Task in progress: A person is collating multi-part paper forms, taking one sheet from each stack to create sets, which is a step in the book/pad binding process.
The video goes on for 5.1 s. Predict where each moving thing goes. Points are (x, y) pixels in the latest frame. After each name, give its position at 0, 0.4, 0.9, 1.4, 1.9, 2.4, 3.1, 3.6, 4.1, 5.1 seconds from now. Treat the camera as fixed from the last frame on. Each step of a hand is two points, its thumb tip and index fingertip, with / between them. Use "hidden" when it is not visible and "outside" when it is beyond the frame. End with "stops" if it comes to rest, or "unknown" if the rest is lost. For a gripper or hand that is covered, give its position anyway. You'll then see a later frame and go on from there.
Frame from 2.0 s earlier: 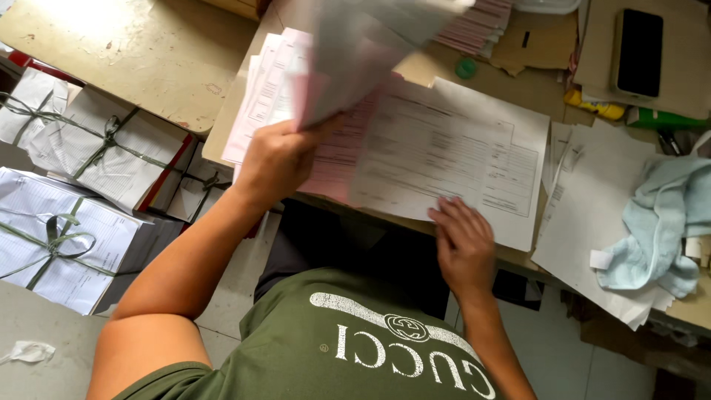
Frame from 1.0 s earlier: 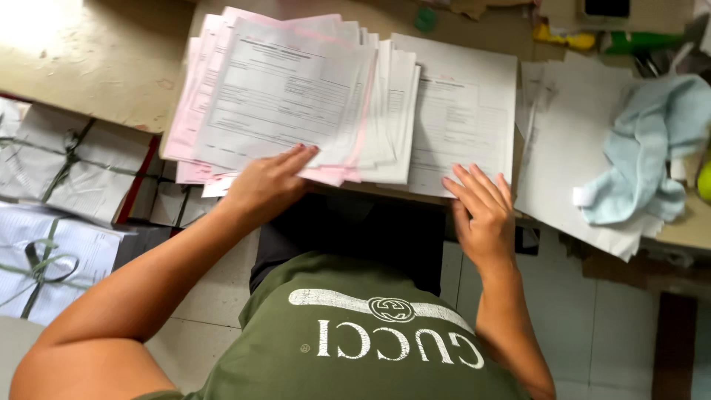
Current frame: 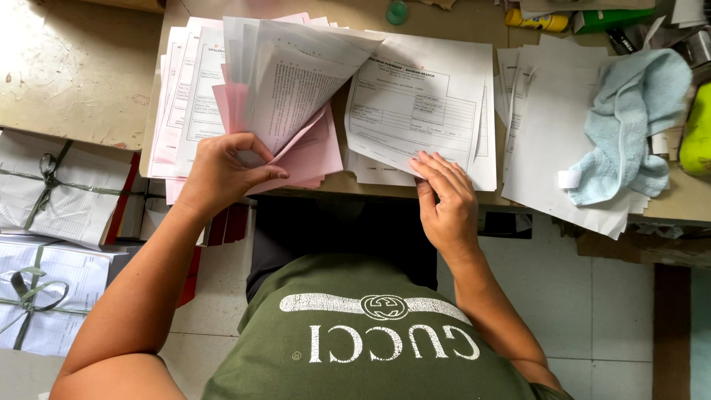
bunch of collated pink and white forms: (267, 91) (276, 62) (337, 66) (265, 103) (323, 119) (265, 89) (314, 102) (287, 64) (261, 100) (259, 70)
white form sheet: (416, 109) (366, 127) hidden hidden hidden hidden hidden hidden hidden hidden
white form sheet: hidden (440, 110) (440, 110) (438, 116) (394, 130) hidden hidden hidden hidden hidden
white form sheet: hidden hidden hidden hidden (436, 114) (436, 114) (374, 159) hidden hidden hidden
white form sheet: hidden hidden hidden hidden hidden hidden (445, 116) (445, 116) (436, 115) (342, 130)
left hand: (285, 174)/(271, 162) (283, 144)/(298, 135) (282, 138)/(319, 114) (279, 189)/(281, 189) (353, 223)/(349, 200) (283, 167)/(277, 158) (318, 185)/(331, 174) (280, 147)/(309, 142) (279, 177)/(279, 171) (269, 142)/(280, 132)
right hand: (418, 177)/(410, 164) (379, 193)/(368, 179) (413, 188)/(430, 151) (433, 194)/(422, 176) (376, 201)/(380, 198) (435, 199)/(444, 173) (374, 205)/(364, 197) (437, 198)/(446, 170) (446, 191)/(439, 183) (382, 196)/(377, 186)

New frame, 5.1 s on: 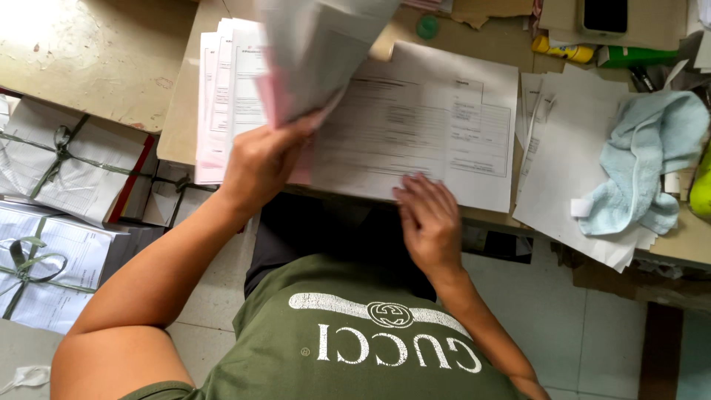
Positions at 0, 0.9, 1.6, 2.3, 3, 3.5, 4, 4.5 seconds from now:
bunch of collated pink and white forms: (300, 67) (293, 100) (350, 116) (296, 98) (296, 88) (288, 82) (325, 114) (293, 92)
white form sheet: (472, 128) (458, 134) (422, 149) hidden hidden hidden hidden hidden
white form sheet: hidden hidden (480, 134) (480, 134) (449, 130) (421, 133) (406, 158) hidden
left hand: (299, 136)/(311, 128) (315, 189)/(310, 181) (369, 210)/(366, 188) (312, 185)/(310, 181) (298, 174)/(296, 175) (299, 136)/(308, 130) (344, 190)/(354, 176) (307, 157)/(308, 154)
right hand: (400, 202)/(396, 191) (450, 209)/(445, 198) (375, 204)/(378, 198) (457, 209)/(453, 196) (456, 204)/(451, 196) (436, 198)/(428, 189) (395, 195)/(402, 175) (452, 208)/(451, 195)

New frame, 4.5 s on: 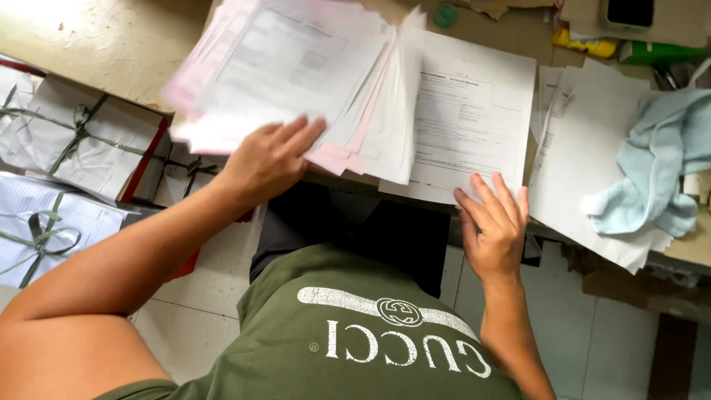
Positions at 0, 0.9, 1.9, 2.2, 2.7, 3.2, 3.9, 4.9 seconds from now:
bunch of collated pink and white forms: (300, 83) (364, 107) (300, 86) (325, 94) (361, 109) (338, 68) (304, 82) (312, 87)
white form sheet: (467, 120) (421, 149) hidden hidden hidden hidden hidden hidden
white form sheet: hidden (490, 128) (490, 128) (487, 124) (417, 156) hidden hidden hidden
left hand: (312, 149)/(313, 147) (386, 209)/(390, 174) (295, 161)/(301, 163) (323, 170)/(325, 160) (375, 194)/(381, 180) (340, 107)/(370, 111) (304, 153)/(306, 146) (315, 159)/(311, 159)
right hand: (457, 206)/(456, 193) (402, 200)/(398, 191) (474, 202)/(470, 187) (479, 202)/(472, 188) (407, 205)/(401, 196) (458, 207)/(468, 178) (467, 199)/(457, 185) (345, 168)/(346, 162)

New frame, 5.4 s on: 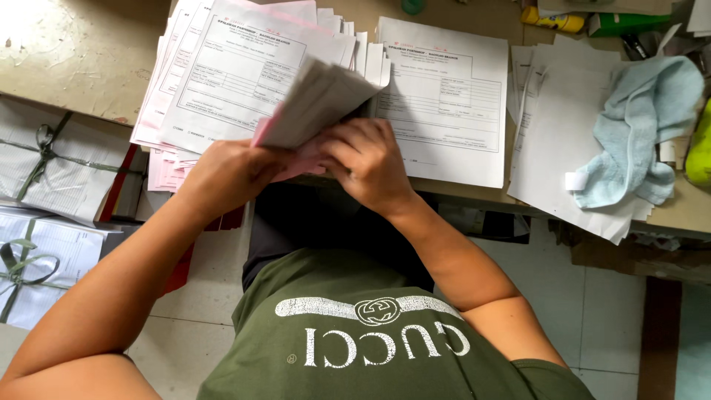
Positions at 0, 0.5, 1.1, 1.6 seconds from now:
bunch of collated pink and white forms: (267, 87) (356, 111) (396, 120) (437, 104)
left hand: (276, 167)/(284, 163) (398, 107)/(408, 41) (361, 140)/(363, 73) (347, 95)/(337, 39)
right hand: (314, 161)/(320, 147) (435, 138)/(440, 107) (440, 146)/(442, 131) (455, 145)/(461, 131)

